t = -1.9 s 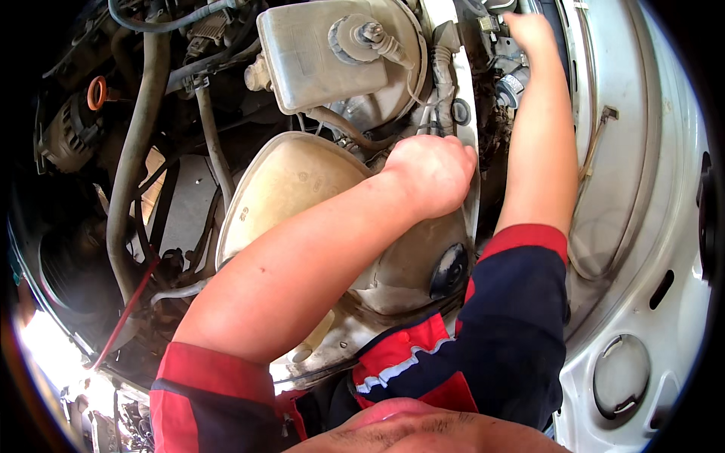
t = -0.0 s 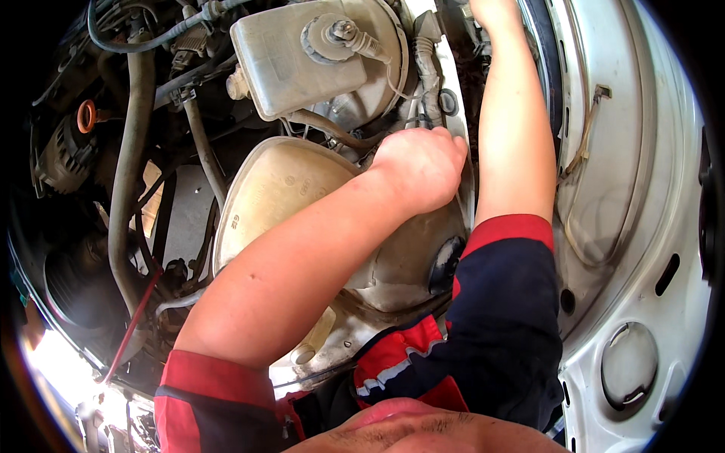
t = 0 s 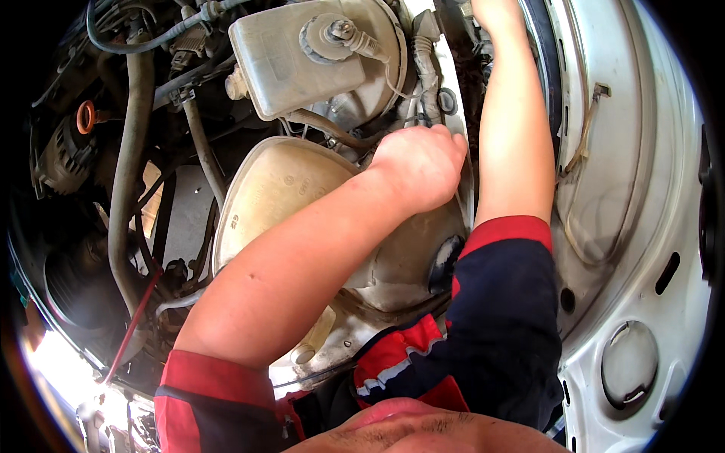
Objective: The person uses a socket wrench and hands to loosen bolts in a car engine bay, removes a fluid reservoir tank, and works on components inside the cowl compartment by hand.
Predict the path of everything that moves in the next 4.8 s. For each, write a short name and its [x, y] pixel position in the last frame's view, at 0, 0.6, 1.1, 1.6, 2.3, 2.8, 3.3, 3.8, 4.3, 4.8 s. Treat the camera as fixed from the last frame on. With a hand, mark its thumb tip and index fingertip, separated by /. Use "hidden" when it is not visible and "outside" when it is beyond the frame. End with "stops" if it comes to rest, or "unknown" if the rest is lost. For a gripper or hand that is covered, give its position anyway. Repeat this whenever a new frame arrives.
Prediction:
left hand: [448, 167]/[440, 152] [460, 150]/[461, 137] [451, 154]/[453, 139] [447, 142]/[448, 136] [493, 66]/[487, 39] [483, 2]/outside [486, 9]/[477, 3] [495, 24]/[488, 22] [479, 4]/outside [481, 9]/outside
right hand: outside/[481, 3] [472, 146]/[467, 129] [477, 187]/[477, 176] [466, 156]/[472, 154] [444, 149]/[454, 161] [441, 161]/[452, 172] stops

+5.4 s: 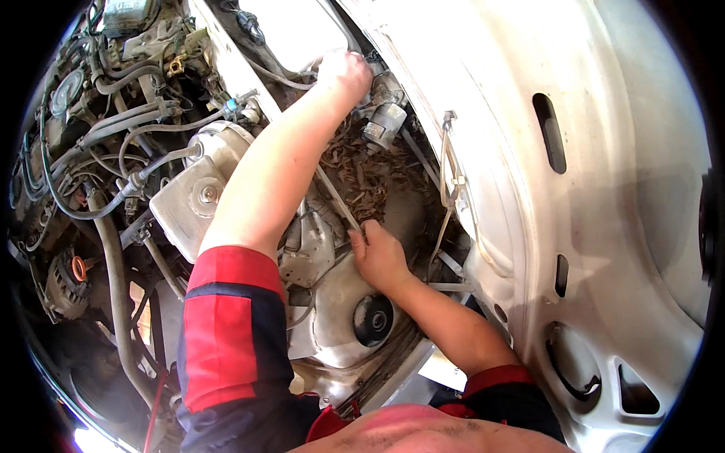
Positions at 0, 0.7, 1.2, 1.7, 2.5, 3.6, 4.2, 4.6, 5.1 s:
left hand: [355, 92]/[351, 77] [346, 79]/[346, 67] [340, 64]/[337, 63] [341, 69]/[338, 64] [342, 58]/[341, 52] [363, 83]/[362, 82] [344, 70]/[337, 64] [370, 74]/[363, 73] [350, 75]/[344, 73]

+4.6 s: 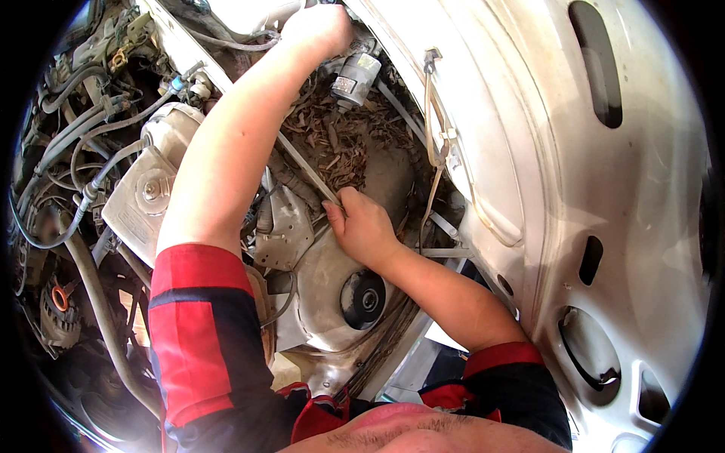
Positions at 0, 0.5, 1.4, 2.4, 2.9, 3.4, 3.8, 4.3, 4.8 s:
left hand: [340, 25]/[332, 25] [316, 28]/[310, 27] [339, 33]/[331, 31] [319, 24]/[317, 19] [339, 35]/[338, 32] [322, 32]/[319, 22] [337, 41]/[335, 40] [311, 32]/[310, 22] [314, 27]/[310, 18]

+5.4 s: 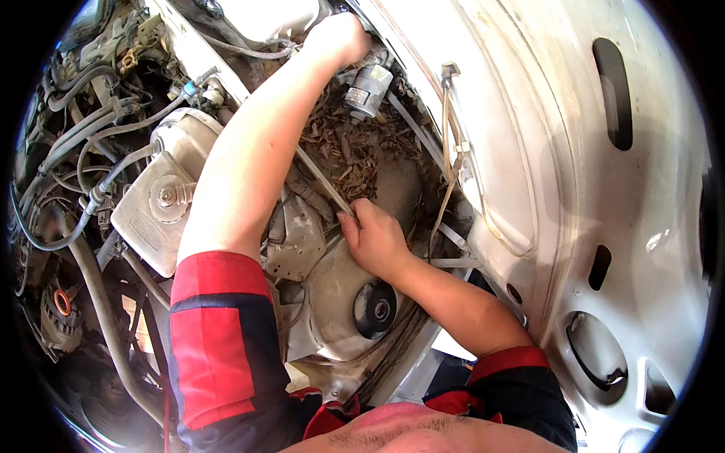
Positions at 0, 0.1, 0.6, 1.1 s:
left hand: [363, 40]/[353, 35] [368, 40]/[355, 34] [357, 45]/[348, 39] [333, 37]/[325, 30]

